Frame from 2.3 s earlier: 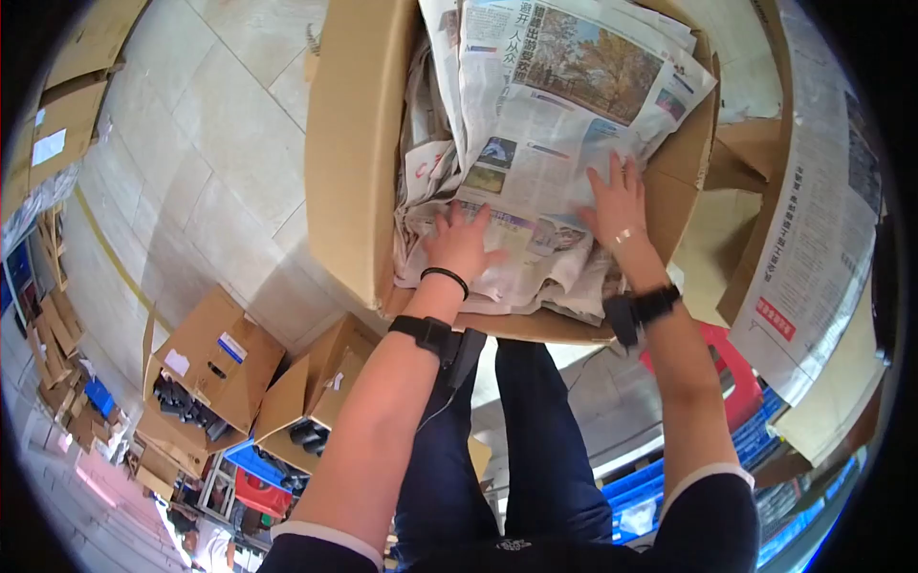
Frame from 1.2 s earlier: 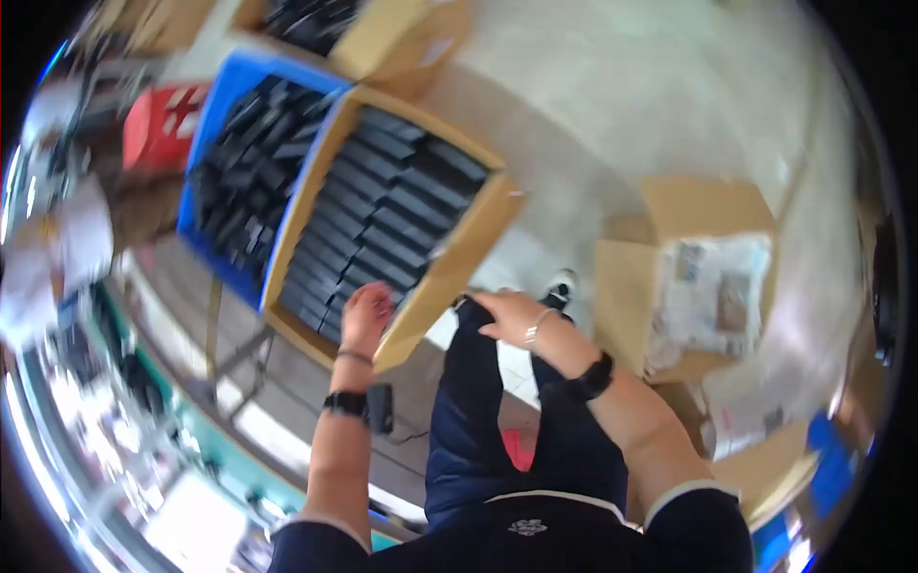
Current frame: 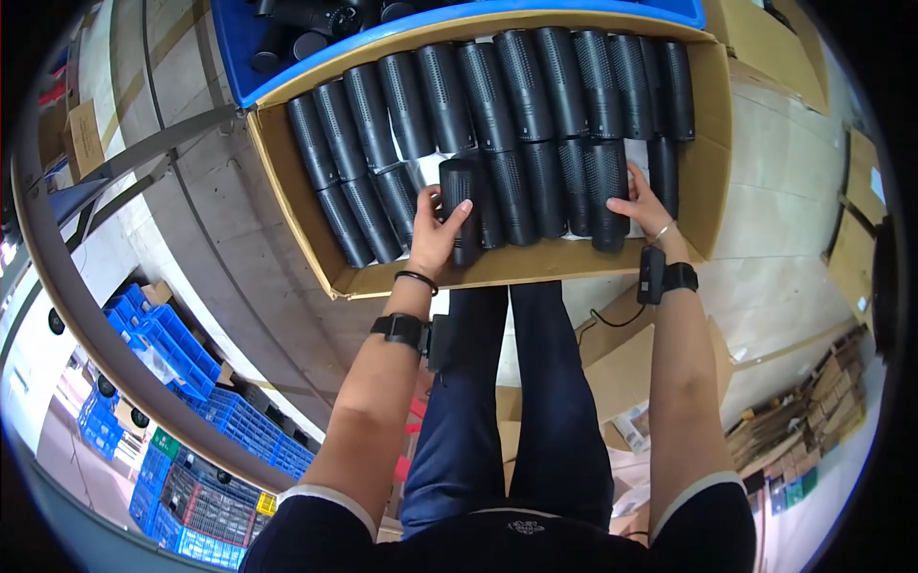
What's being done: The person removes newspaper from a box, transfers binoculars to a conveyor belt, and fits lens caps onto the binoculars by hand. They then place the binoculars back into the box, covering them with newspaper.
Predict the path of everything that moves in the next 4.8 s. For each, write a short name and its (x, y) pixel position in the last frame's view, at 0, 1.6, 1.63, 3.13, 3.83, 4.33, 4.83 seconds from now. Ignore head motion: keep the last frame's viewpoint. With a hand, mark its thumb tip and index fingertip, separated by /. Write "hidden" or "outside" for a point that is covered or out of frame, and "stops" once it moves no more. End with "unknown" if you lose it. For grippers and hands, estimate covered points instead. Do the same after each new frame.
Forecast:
bunch of black plastic tubes: (538, 193) (517, 361) (512, 380) (218, 462) (204, 474) (198, 450) (199, 485)
black plastic tube: hidden hidden hidden (253, 485) (244, 507) (245, 520) (246, 526)
black plastic tube: hidden hidden hidden (247, 467) (240, 484) (233, 481) (233, 481)
black plastic tube: hidden hidden hidden (221, 458) (220, 481) stops
black plastic tube: hidden hidden hidden (191, 456) (203, 487) stops
round black cap: hidden hidden hidden hidden (236, 489) (243, 504) (242, 510)
left hand: (466, 202)/(451, 189) (444, 419)/(464, 339) (433, 442)/(455, 359) (239, 488)/(242, 469) (244, 517)/(234, 494) (249, 524)/(233, 514) (248, 534)/(233, 518)
right hand: (607, 203)/(621, 159) (602, 387)/(556, 302) (595, 407)/(552, 319) (181, 480)/(160, 419) (168, 461)/(138, 417) (170, 451)/(148, 443) (234, 523)/(233, 514)

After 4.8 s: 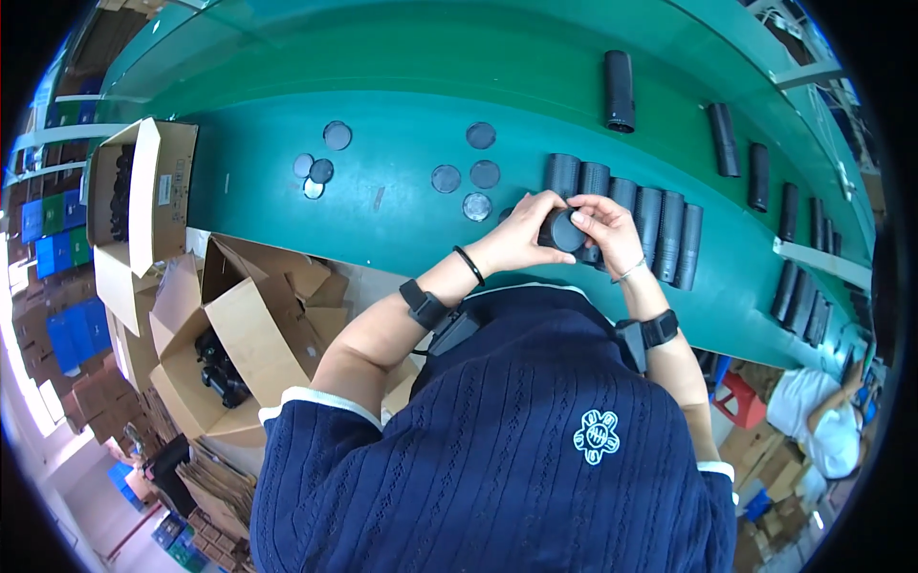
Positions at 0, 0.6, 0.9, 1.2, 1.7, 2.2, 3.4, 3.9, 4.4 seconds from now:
black plastic tube: (561, 232) (542, 224) (542, 227) (543, 219) (545, 225) (538, 226) (440, 236) (436, 223) (445, 219)
round black cap: (568, 229) (546, 221) (544, 225) (545, 216) (550, 218) (553, 214) (482, 157) stops
round black cap: (480, 135) (480, 135) (480, 135) (480, 135) (480, 135) (480, 135) (480, 135) (474, 135) (465, 158)
left hand: (569, 260)/(571, 204) (551, 251)/(550, 202) (543, 240)/(549, 206) (548, 246)/(550, 202) (547, 245)/(550, 201) (561, 244)/(555, 195) (468, 240)/(453, 202) (456, 216)/(450, 184) (463, 222)/(462, 177)
right hand: (574, 217)/(568, 199) (560, 224)/(550, 198) (559, 231)/(547, 203) (553, 231)/(547, 197) (532, 250)/(548, 197) (548, 238)/(548, 188) (487, 144)/(488, 136) (489, 125)/(497, 122) (484, 142)/(478, 136)

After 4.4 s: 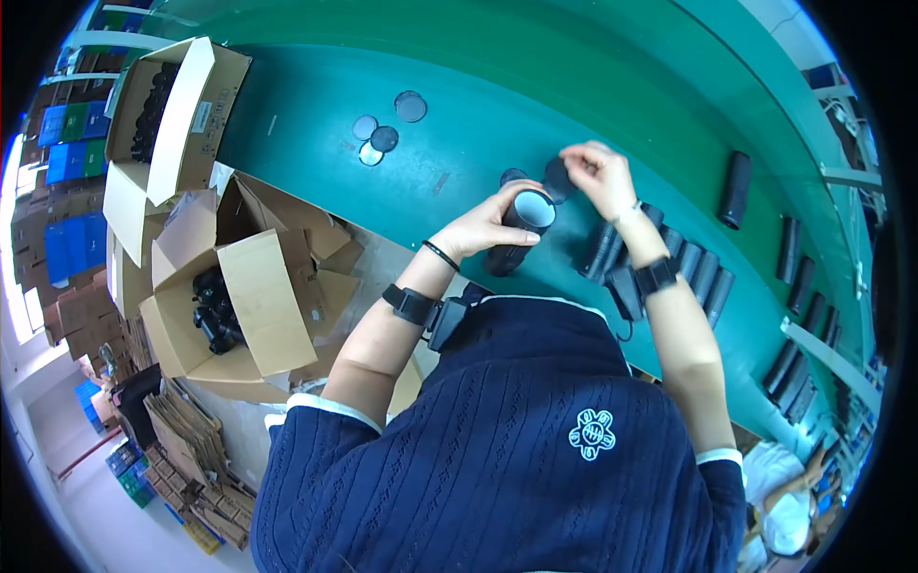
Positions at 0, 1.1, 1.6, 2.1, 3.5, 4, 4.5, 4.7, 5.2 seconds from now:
black plastic tube: (519, 229) (574, 270) (572, 264) (571, 262) (581, 248) (735, 175) (759, 204) stops
black plastic tube: (601, 251) (601, 251) (601, 251) (601, 251) (601, 251) (641, 243) (652, 265) (651, 274) (758, 250)
round black cap: (558, 175) (587, 256) (583, 248) (582, 248) (545, 204) (732, 147) hidden hidden hidden
left hand: (539, 238)/(546, 191) (580, 288)/(583, 229) (586, 271)/(583, 230) (584, 268)/(583, 230) (565, 207)/(573, 178) (623, 235)/(606, 180) (605, 275)/(616, 236) (606, 266)/(613, 238) (629, 182)/(642, 182)
right hand: (572, 162)/(567, 153) (592, 277)/(586, 233) (590, 272)/(581, 235) (587, 272)/(579, 234) (572, 256)/(576, 205) (712, 194)/(739, 183) (628, 250)/(621, 240) (620, 250)/(617, 241) (699, 251)/(727, 198)

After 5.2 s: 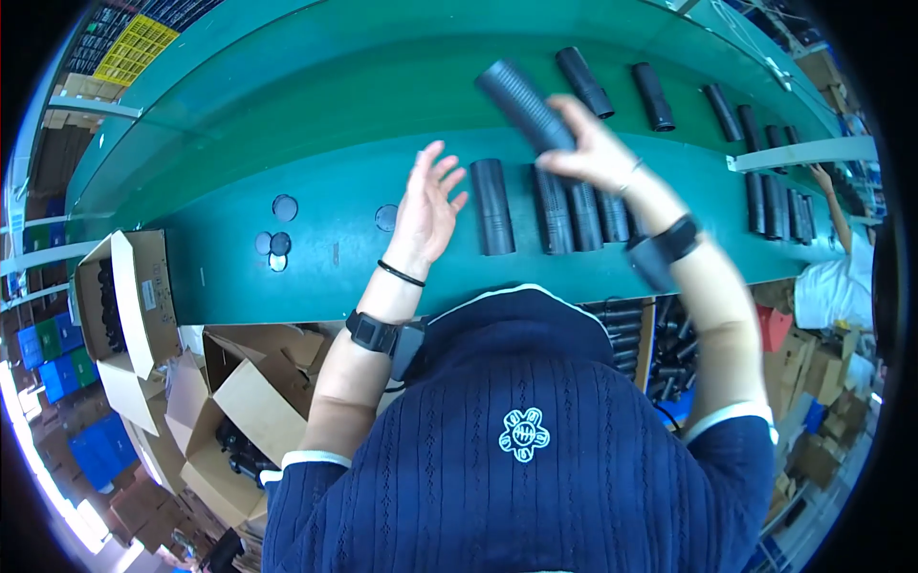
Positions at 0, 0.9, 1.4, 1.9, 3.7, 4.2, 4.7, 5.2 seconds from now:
black plastic tube: (528, 112) (596, 80) (545, 47) (531, 61) (566, 69) stops
black plastic tube: (492, 206) (492, 206) (492, 206) (458, 211) (484, 218) (484, 210) (489, 180) (778, 300)
left hand: (429, 159)/(454, 148) (565, 256)/(561, 280) (623, 269)/(627, 252) (473, 187)/(430, 162) (500, 240)/(488, 191) (500, 238)/(483, 193) (520, 197)/(479, 149) (553, 211)/(560, 190)
right hand: (543, 161)/(542, 97) (589, 110)/(614, 78) (528, 58)/(558, 52) (535, 90)/(547, 66) (506, 235)/(490, 192) (510, 225)/(490, 179) (507, 241)/(493, 171) (779, 338)/(774, 283)

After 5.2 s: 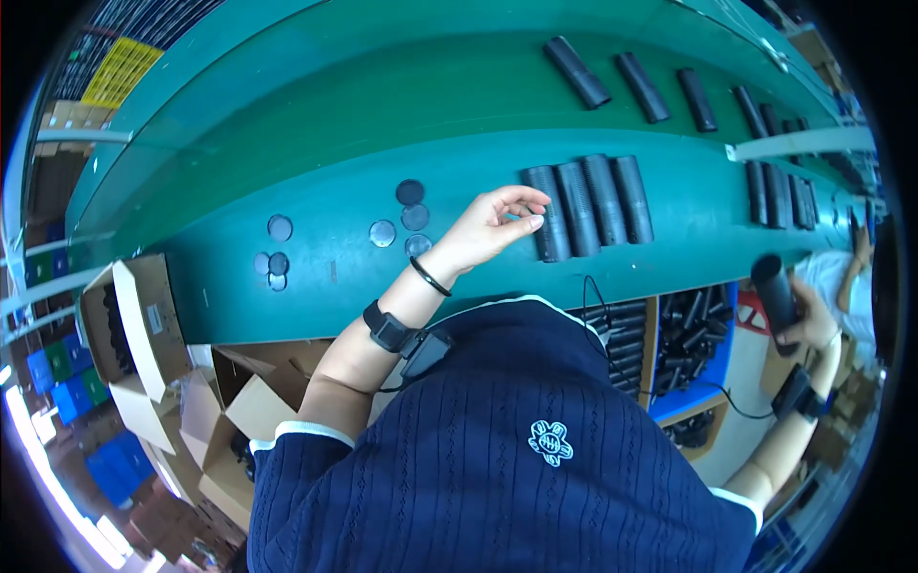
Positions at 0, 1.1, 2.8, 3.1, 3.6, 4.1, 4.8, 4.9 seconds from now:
black plastic tube: (776, 302) (495, 255) (510, 97) stops
black plastic tube: (546, 213) (546, 213) (472, 219) (474, 225) (477, 251) (479, 226) (483, 212) (478, 211)
left hand: (542, 228)/(549, 204) (519, 273)/(507, 212) (479, 211)/(475, 188) (494, 229)/(480, 198) (510, 240)/(491, 210) (508, 237)/(483, 194) (511, 231)/(480, 199) (503, 221)/(481, 195)
right hand: (777, 339)/(772, 283) (506, 268)/(500, 203) (492, 202)/(479, 185) (491, 211)/(477, 193) (498, 231)/(488, 200) (505, 238)/(490, 191) (505, 202)/(490, 185) (500, 204)/(486, 187)

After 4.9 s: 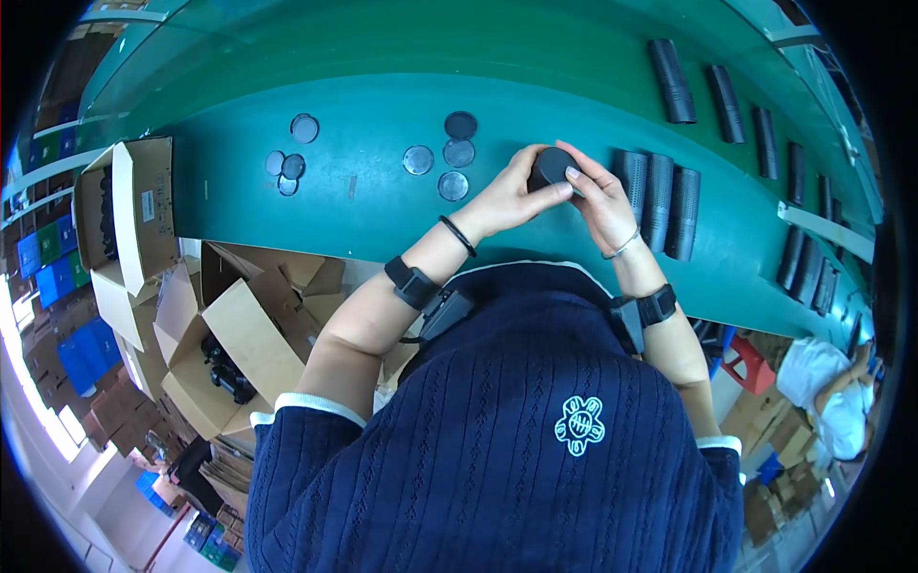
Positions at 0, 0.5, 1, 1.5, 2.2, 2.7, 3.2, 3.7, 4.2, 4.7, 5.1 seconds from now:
black plastic tube: (549, 170) (543, 190) (571, 154) (636, 48) (707, 63) stops
black plastic tube: (628, 186) (628, 186) (628, 186) (625, 201) (580, 186) (566, 162) (567, 114) (600, 37) stops
black plastic tube: (657, 202) (657, 202) (657, 202) (657, 202) (657, 202) (657, 202) (657, 202) (657, 202) (581, 205) (572, 186) (579, 173)
left hand: (567, 189)/(550, 153) (569, 227)/(568, 178) (513, 111)/(532, 105) (638, 182)/(609, 163) (581, 219)/(583, 162) (563, 173)/(575, 136) (533, 152)/(529, 91) (512, 138)/(516, 127) (597, 193)/(582, 157) (566, 216)/(567, 155) (584, 201)/(573, 143)
right hand: (570, 170)/(558, 147) (582, 217)/(571, 179) (569, 185)/(569, 126) (641, 72)/(647, 54) (599, 185)/(583, 164) (573, 198)/(581, 140) (599, 138)/(598, 92) (614, 70)/(629, 55) (596, 205)/(601, 181) (587, 183)/(574, 160) (596, 166)/(584, 147)

